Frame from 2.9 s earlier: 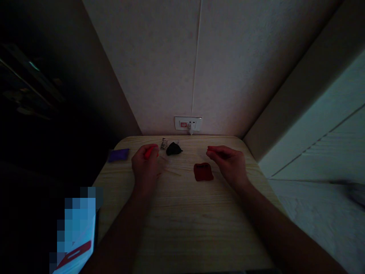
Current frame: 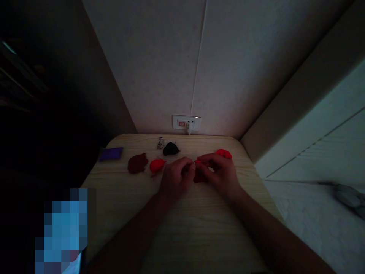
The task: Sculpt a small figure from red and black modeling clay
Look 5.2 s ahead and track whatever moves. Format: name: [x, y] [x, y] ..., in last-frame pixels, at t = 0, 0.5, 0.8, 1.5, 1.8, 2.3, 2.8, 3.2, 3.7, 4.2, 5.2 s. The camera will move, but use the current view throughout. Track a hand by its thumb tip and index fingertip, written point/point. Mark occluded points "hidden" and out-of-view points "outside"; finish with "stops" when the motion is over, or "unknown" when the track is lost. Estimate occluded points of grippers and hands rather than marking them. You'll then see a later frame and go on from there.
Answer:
left hand: [194, 166]/[195, 170] [194, 164]/[193, 171] [192, 161]/[192, 174] [195, 164]/[193, 175] [194, 164]/[193, 173] [192, 164]/[191, 174] [194, 165]/[192, 170] [193, 164]/[194, 168] [194, 163]/[194, 161] [194, 162]/[194, 162] [198, 160]/[192, 159]
right hand: [196, 166]/[197, 161] [196, 167]/[192, 167] [194, 167]/[190, 166] [195, 169]/[193, 169] [195, 172]/[189, 163] [194, 171]/[192, 168] [194, 172]/[195, 165] [197, 167]/[196, 167] [198, 164]/[196, 162] stops

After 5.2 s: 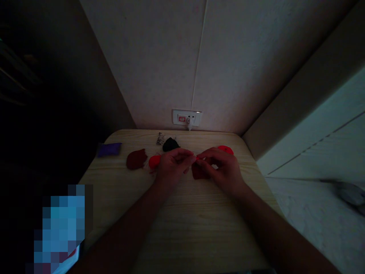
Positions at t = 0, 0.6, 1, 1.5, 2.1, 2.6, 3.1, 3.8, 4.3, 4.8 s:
left hand: [198, 156]/[192, 156] [198, 160]/[193, 157] [198, 159]/[194, 157] [198, 161]/[193, 158] [198, 159]/[192, 158] [198, 158]/[192, 157] [198, 158]/[197, 158] [199, 160]/[196, 166] [189, 149]/[191, 160] [188, 152]/[193, 161]

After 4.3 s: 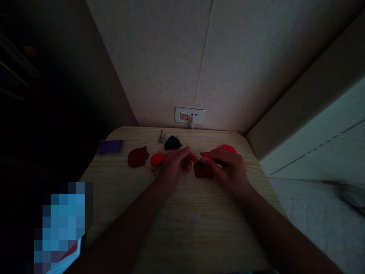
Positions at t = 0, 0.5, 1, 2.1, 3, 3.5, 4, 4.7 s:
left hand: [192, 147]/[194, 159] [192, 150]/[196, 160] [192, 151]/[196, 160] [200, 156]/[201, 164] [203, 157]/[200, 157] [202, 156]/[200, 158] [200, 157]/[201, 156] [190, 154]/[197, 161]
right hand: [202, 160]/[200, 157] [204, 159]/[200, 152] [202, 158]/[200, 162] [203, 159]/[199, 159] [202, 161]/[198, 157] [201, 163]/[198, 157] [105, 218]/[102, 198] [181, 155]/[177, 149]

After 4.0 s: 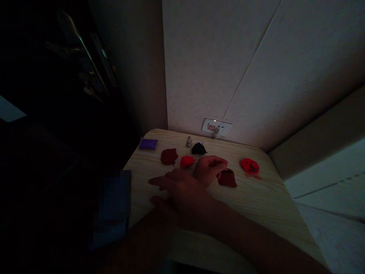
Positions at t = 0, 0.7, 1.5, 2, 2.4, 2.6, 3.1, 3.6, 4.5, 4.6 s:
left hand: [227, 165]/[227, 164] [216, 162]/[221, 169] [233, 174]/[223, 169] [231, 172]/[226, 168] [230, 169]/[226, 167] [230, 169]/[225, 169] [233, 170]/[227, 172] [233, 170]/[226, 172] [233, 174]/[226, 170] [233, 175]/[226, 171]
right hand: [153, 199]/[150, 183] [216, 160]/[211, 154] [233, 173]/[228, 169] [233, 171]/[230, 170] [235, 167]/[232, 170] [234, 170]/[231, 169] [233, 173]/[231, 173] [231, 176]/[231, 172] stops

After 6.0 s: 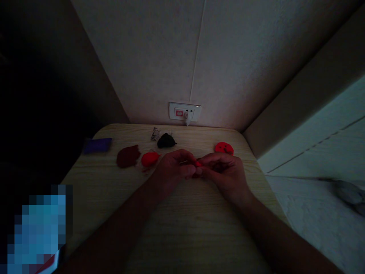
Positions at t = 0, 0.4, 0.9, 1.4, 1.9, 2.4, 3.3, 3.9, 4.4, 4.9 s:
small pinch of red clay: [198, 164] [198, 161] [196, 158] [195, 159] [195, 160] [195, 159] [197, 159] [198, 159] [201, 159] [215, 149]
left hand: [197, 169]/[193, 163] [198, 160]/[197, 160] [196, 156]/[197, 160] [196, 157]/[195, 162] [194, 157]/[193, 163] [195, 155]/[194, 161] [197, 160]/[195, 159] [197, 160]/[194, 158] [194, 158]/[194, 155] [177, 149]/[182, 152]
right hand: [195, 173]/[199, 165] [196, 168]/[197, 164] [198, 162]/[198, 161] [195, 166]/[196, 163] [195, 166]/[196, 163] [196, 163]/[199, 160] [197, 163]/[198, 158] [198, 161]/[200, 155] [202, 160]/[202, 157] [217, 147]/[215, 149]

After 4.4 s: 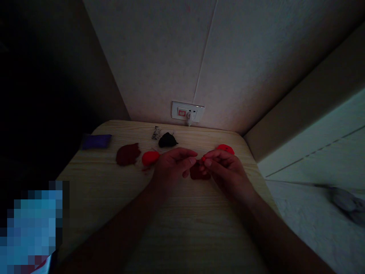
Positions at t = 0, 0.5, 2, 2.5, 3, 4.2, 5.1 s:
small pinch of red clay: [204, 160] [218, 151] [202, 161] stops
left hand: [196, 159]/[196, 156] [179, 149]/[185, 152] [201, 164]/[197, 154] [195, 158]/[194, 154] [193, 157]/[194, 153] [201, 159]/[199, 159] [200, 160]/[199, 158]
right hand: [205, 161]/[204, 158] [220, 148]/[218, 150] [203, 162]/[204, 161] [204, 162]/[205, 161] [201, 163]/[201, 158] [200, 164]/[201, 160] [201, 163]/[204, 160]

